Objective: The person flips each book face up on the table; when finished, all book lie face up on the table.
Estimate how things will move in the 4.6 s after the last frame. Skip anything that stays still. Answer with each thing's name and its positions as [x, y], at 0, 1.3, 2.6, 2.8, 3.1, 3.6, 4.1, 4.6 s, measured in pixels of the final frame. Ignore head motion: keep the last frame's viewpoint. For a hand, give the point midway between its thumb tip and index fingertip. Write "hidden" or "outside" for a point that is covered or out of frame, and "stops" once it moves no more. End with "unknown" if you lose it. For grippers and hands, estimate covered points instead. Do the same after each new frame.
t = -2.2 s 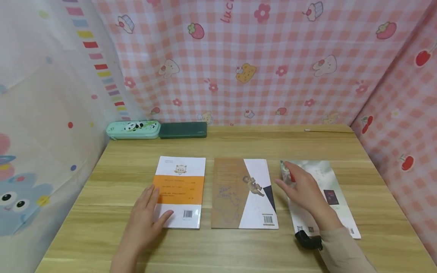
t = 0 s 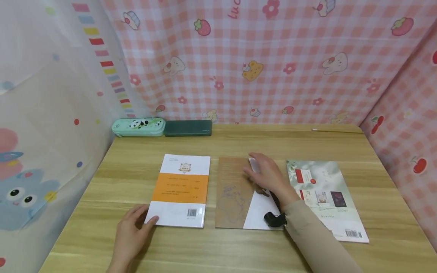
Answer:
orange and white illustrated book: [181, 189] [181, 189] [180, 189] [179, 189] [179, 190] [178, 189] [175, 179] [174, 170]
right hand: [244, 160] [223, 157] [207, 158] [205, 156] [204, 156] [203, 154] [197, 143] [199, 134]

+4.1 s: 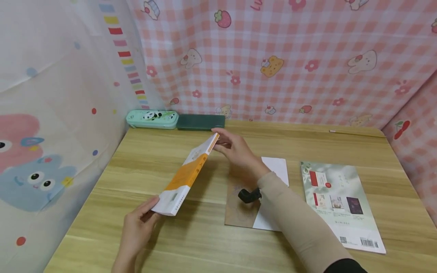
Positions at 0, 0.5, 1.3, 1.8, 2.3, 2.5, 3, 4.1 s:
orange and white illustrated book: [187, 174] [187, 165] [181, 166] [180, 171] [180, 174] [180, 177] [181, 180] [182, 180]
left hand: [161, 202] [163, 198] [163, 196] [155, 194] [154, 195] [155, 196] [153, 196] [149, 172]
right hand: [211, 139] [213, 130] [211, 131] [208, 137] [202, 145] [199, 147] [200, 155] [215, 173]

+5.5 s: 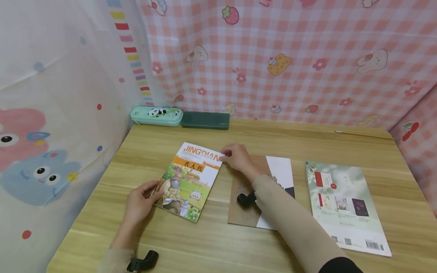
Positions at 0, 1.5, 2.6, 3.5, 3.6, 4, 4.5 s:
left hand: [163, 184] [170, 186] [208, 181] [228, 191] [230, 192] [237, 197] [239, 201]
right hand: [218, 154] [226, 144] [251, 151] [276, 154] [278, 154] [283, 157] [283, 160]

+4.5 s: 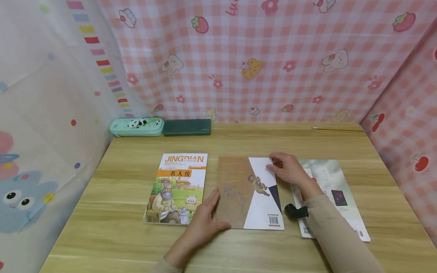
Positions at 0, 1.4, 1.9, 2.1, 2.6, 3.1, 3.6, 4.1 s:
brown and white Da Vinci book: [248, 192] [249, 189] [250, 187] [251, 186] [251, 179] [253, 173] [247, 170] [244, 175]
left hand: [224, 204] [226, 205] [226, 207] [225, 206] [219, 203] [217, 197] [217, 197] [220, 204]
right hand: [264, 160] [269, 159] [271, 158] [272, 157] [276, 150] [284, 138] [280, 136] [267, 135]

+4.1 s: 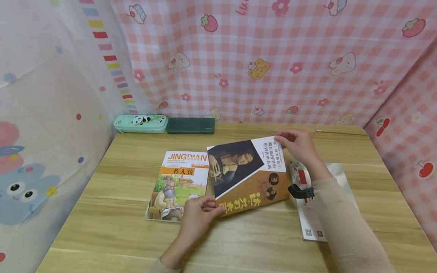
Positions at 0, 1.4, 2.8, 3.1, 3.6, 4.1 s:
brown and white Da Vinci book: [248, 175] [247, 186] [249, 185] [252, 187] stops
left hand: [223, 204] [226, 201] [224, 172] [226, 181] [226, 204] [225, 205]
right hand: [272, 136] [253, 150] [276, 176] [277, 170] [273, 165] [270, 165]

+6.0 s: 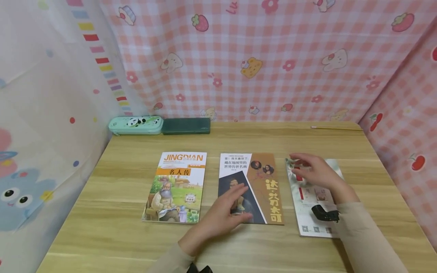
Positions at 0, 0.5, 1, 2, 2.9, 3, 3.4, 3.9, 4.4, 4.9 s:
left hand: [248, 198] [258, 198] [274, 201] [289, 208] [296, 219] [296, 221] [296, 221] [294, 217] unknown
right hand: [286, 161] [296, 160] [303, 160] [313, 161] [323, 163] [324, 162] [328, 162] [335, 166] [336, 165] [339, 163]

